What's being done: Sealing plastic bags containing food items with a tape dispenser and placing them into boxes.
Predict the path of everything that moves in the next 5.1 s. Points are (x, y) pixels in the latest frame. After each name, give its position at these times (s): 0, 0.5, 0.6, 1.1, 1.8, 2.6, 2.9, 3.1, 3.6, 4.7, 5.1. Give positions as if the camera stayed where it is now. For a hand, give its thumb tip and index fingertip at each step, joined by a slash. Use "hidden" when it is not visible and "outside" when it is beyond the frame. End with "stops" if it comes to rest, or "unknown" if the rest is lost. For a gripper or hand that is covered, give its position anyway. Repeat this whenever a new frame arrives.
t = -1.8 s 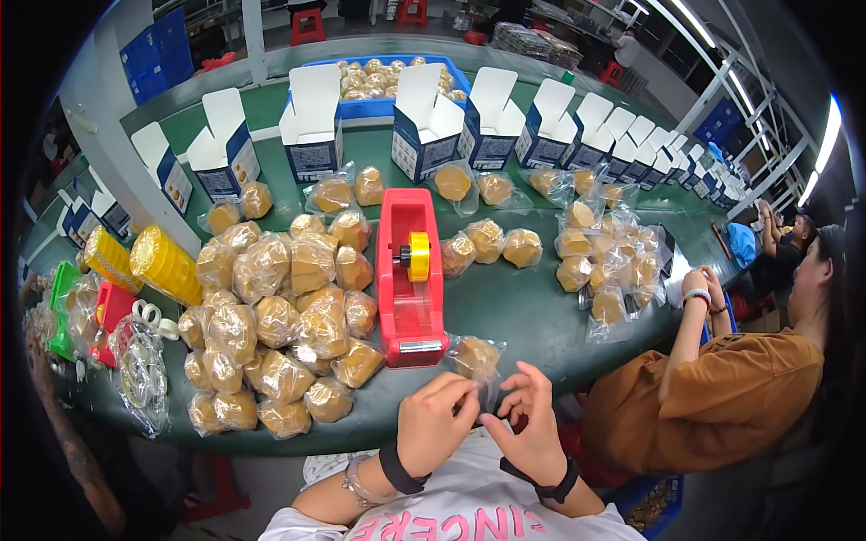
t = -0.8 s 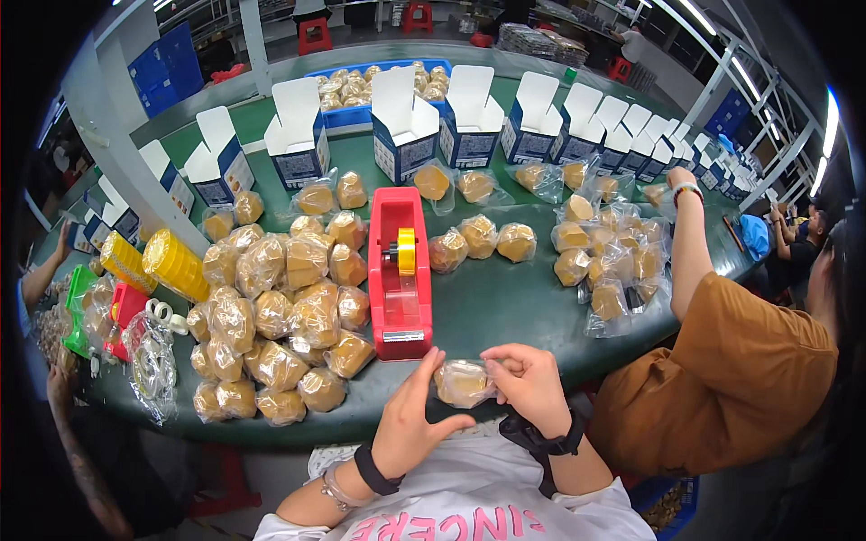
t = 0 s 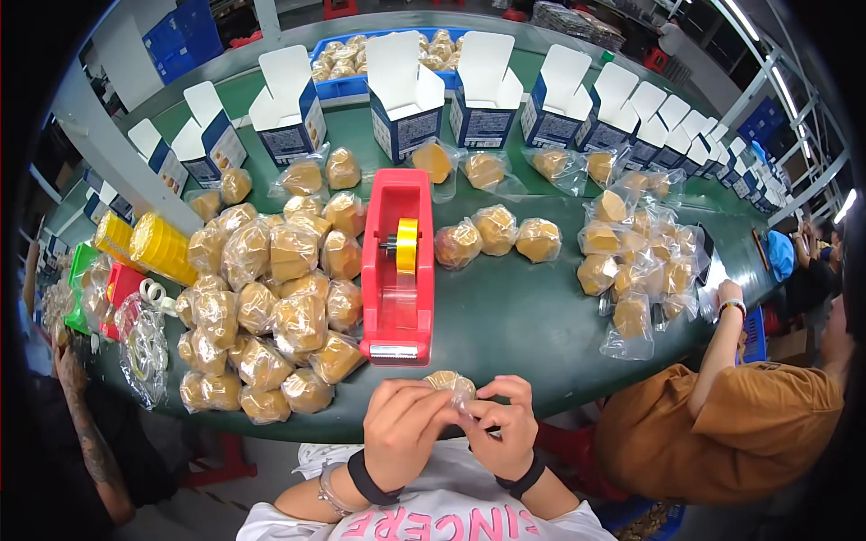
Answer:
tan faceted item in clear bag: (449, 392) (435, 430) (421, 463) (355, 425) (379, 424) (374, 463) (372, 449) (361, 435) (356, 408) (350, 415) (357, 440)
left hand: (447, 415)/(442, 394) (416, 451)/(410, 434) (403, 458)/(402, 436) (350, 431)/(362, 401) (374, 426)/(379, 412) (367, 486)/(360, 446) (360, 446)/(346, 413) (344, 443)/(351, 404) (369, 446)/(339, 378) (372, 449)/(330, 385) (372, 466)/(352, 416)
right hand: (458, 416)/(485, 425) (421, 444)/(437, 400) (414, 473)/(419, 425) (376, 356)/(377, 354) (392, 460)/(402, 456) (397, 479)/(400, 429) (370, 483)/(380, 418) (361, 463)/(366, 421) (375, 440)/(375, 431) (361, 437)/(345, 386) (366, 457)/(355, 413)

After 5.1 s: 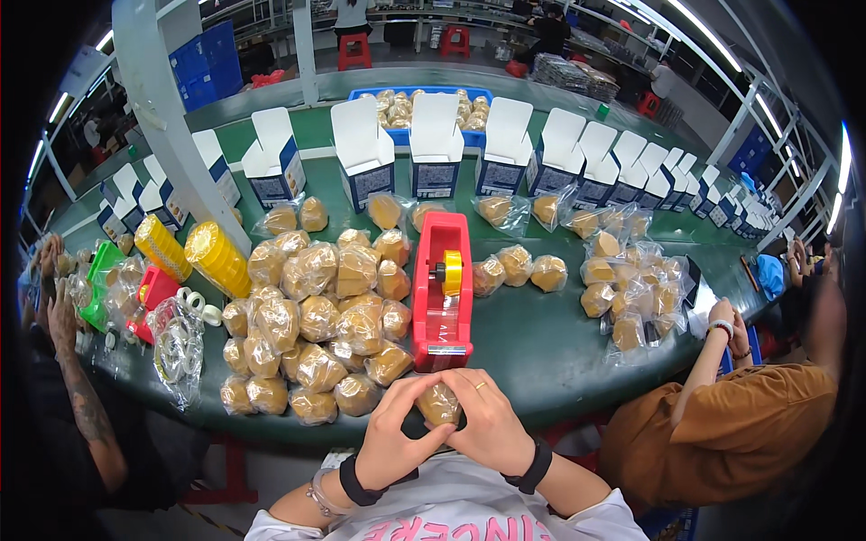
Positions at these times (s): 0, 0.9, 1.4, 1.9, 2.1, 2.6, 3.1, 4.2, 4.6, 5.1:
tan faceted item in clear bag: (437, 403) (437, 397) (434, 401) (445, 401) (440, 392) (438, 389) (422, 417) (456, 199) stops
tan faceted item in clear bag: (545, 210) (545, 210) (545, 210) (545, 210) (545, 210) (545, 210) (545, 210) (499, 192) (520, 276) (537, 385)
left hand: (445, 428)/(437, 380) (447, 304)/(447, 265) (439, 301)/(440, 262) (438, 415)/(436, 378) (439, 403)/(419, 371) (449, 403)/(422, 366) (434, 432)/(402, 384) (367, 355)/(344, 306) (474, 410)/(466, 359) (511, 416)/(507, 404)
right hand: (438, 424)/(442, 375) (432, 428)/(444, 376) (431, 428)/(431, 383) (445, 428)/(449, 379) (441, 422)/(443, 381) (440, 407)/(439, 363) (426, 433)/(422, 393) (517, 190)/(514, 185) (540, 267)/(549, 286) (557, 407)/(572, 391)

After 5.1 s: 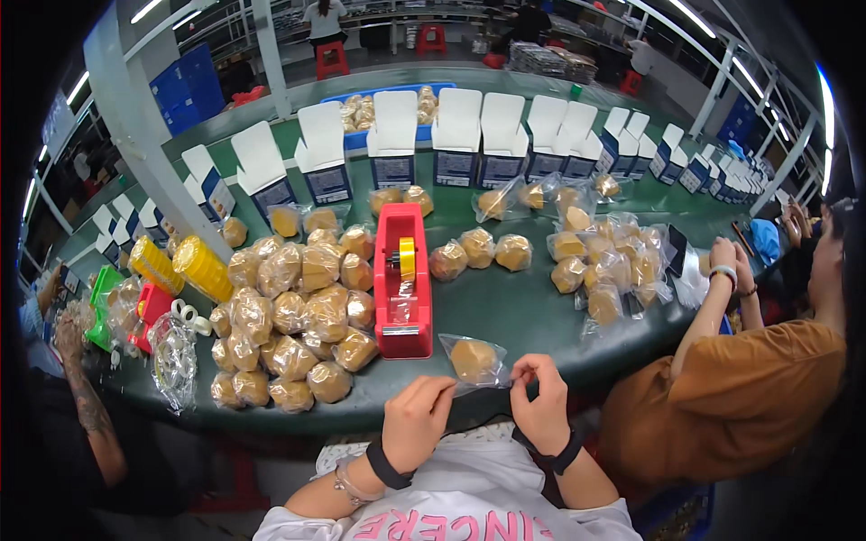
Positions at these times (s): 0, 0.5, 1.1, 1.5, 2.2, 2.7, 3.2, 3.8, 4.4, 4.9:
tan faceted item in clear bag: (474, 360) (460, 355) (454, 361) (458, 359) (455, 354) (398, 407) (372, 366) (386, 369) (367, 371) (383, 374)
left hand: (455, 392)/(449, 380) (432, 402)/(428, 400) (443, 381)/(434, 370) (438, 368)/(442, 351) (449, 368)/(451, 352) (380, 411)/(383, 371) (359, 386)/(355, 360) (369, 392)/(368, 373) (365, 379)/(366, 350) (385, 366)/(387, 360)
right hand: (507, 383)/(519, 366) (483, 371)/(485, 357) (472, 359)/(481, 353) (465, 363)/(461, 346) (461, 375)/(464, 333) (410, 415)/(381, 384) (372, 387)/(366, 341) unknown

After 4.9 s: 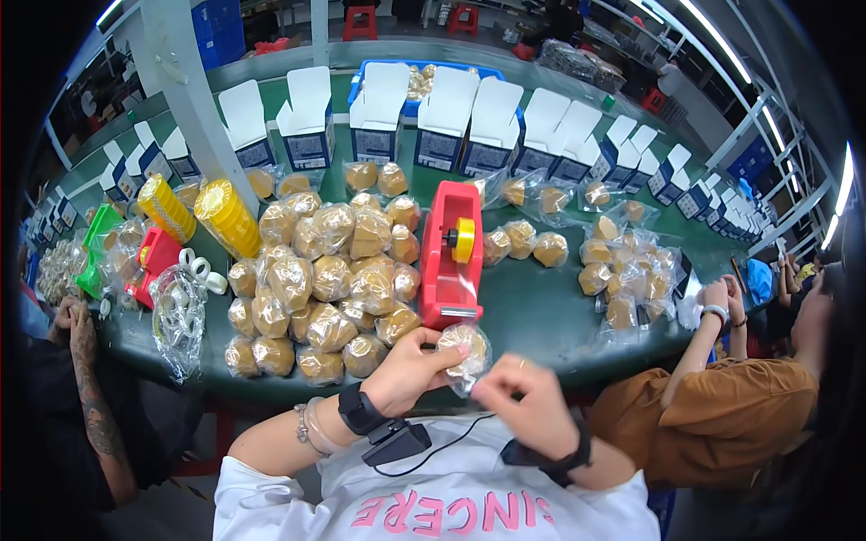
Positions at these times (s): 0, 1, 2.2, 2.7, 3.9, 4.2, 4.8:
tan faceted item in clear bag: (463, 353) (473, 346) (472, 345) (492, 251) (407, 152) stops
tan faceted item in clear bag: (480, 192) (480, 192) (480, 192) (480, 192) (532, 279) (538, 327) (515, 358)
left hand: (462, 345)/(458, 339) (452, 359)/(465, 326) (479, 362)/(463, 322) (442, 375)/(426, 317) (529, 352)/(533, 304) (540, 352)/(541, 340) (520, 368)/(514, 354)
right hand: (477, 378)/(484, 377) (466, 365)/(476, 323) (475, 362)/(491, 319) (461, 276)/(474, 214) (568, 252)/(569, 269) (572, 334)/(579, 328) (543, 342)/(547, 335)

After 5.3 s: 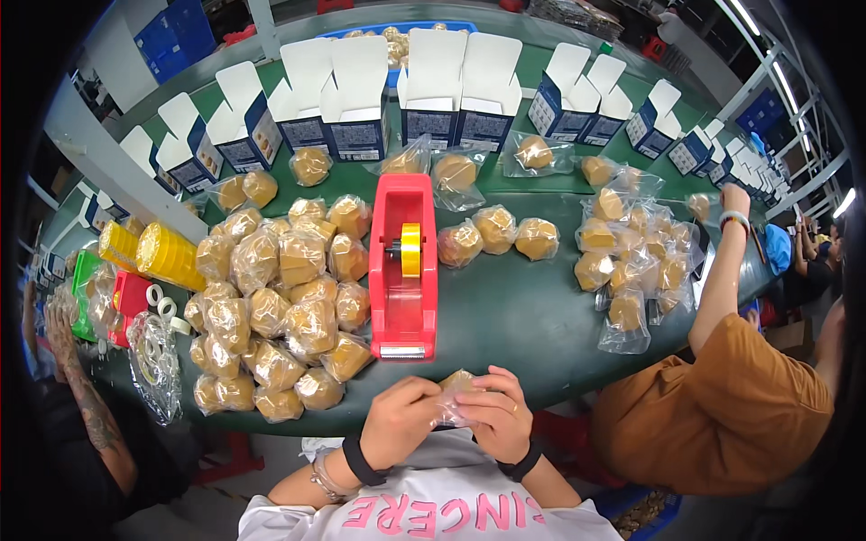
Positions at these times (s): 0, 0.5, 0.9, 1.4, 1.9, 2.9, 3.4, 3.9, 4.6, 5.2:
tan faceted item in clear bag: (457, 396) (470, 386) (470, 433) (407, 421) (415, 417) (417, 412) (420, 433) (410, 420) (409, 426) (409, 431)
left hand: (440, 409)/(444, 393) (462, 405)/(466, 386) (437, 447)/(439, 428) (386, 429)/(380, 405) (391, 443)/(382, 415) (387, 418)/(394, 407) (397, 422)/(396, 446) (385, 448)/(386, 426) (397, 466)/(356, 410) (400, 470)/(363, 406)
right hand: (458, 412)/(462, 404) (468, 410)/(477, 397) (441, 458)/(462, 417) (388, 372)/(393, 365) (416, 451)/(422, 451) (390, 436)/(409, 390) (400, 450)/(425, 434) (385, 451)/(408, 410) (400, 454)/(410, 405) (398, 461)/(392, 434)

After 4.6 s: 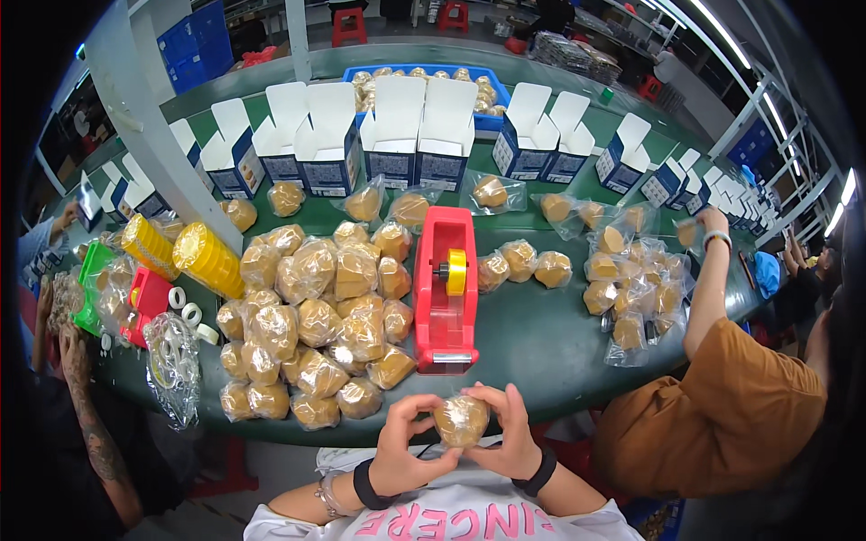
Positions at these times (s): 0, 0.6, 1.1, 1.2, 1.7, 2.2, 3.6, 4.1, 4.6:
tan faceted item in clear bag: (461, 419) (458, 426) (454, 419) (447, 419) (493, 282) (404, 200) stops
tan faceted item in clear bag: (490, 192) (490, 192) (490, 192) (490, 192) (490, 192) (490, 192) (540, 377) (538, 372) (476, 419)
left hand: (459, 452)/(430, 397) (461, 455)/(429, 398) (453, 441)/(441, 405) (448, 442)/(436, 407) (428, 440)/(403, 388) (331, 373)/(316, 336) (510, 406)/(519, 397) (508, 398)/(507, 377) (476, 430)/(471, 406)
right hand: (457, 444)/(483, 387) (453, 452)/(458, 420) (457, 433)/(457, 403) (450, 431)/(448, 399) (459, 325)/(476, 245) (432, 175)/(426, 152) (519, 402)/(537, 398) (528, 388)/(558, 370) (498, 393)/(503, 359)

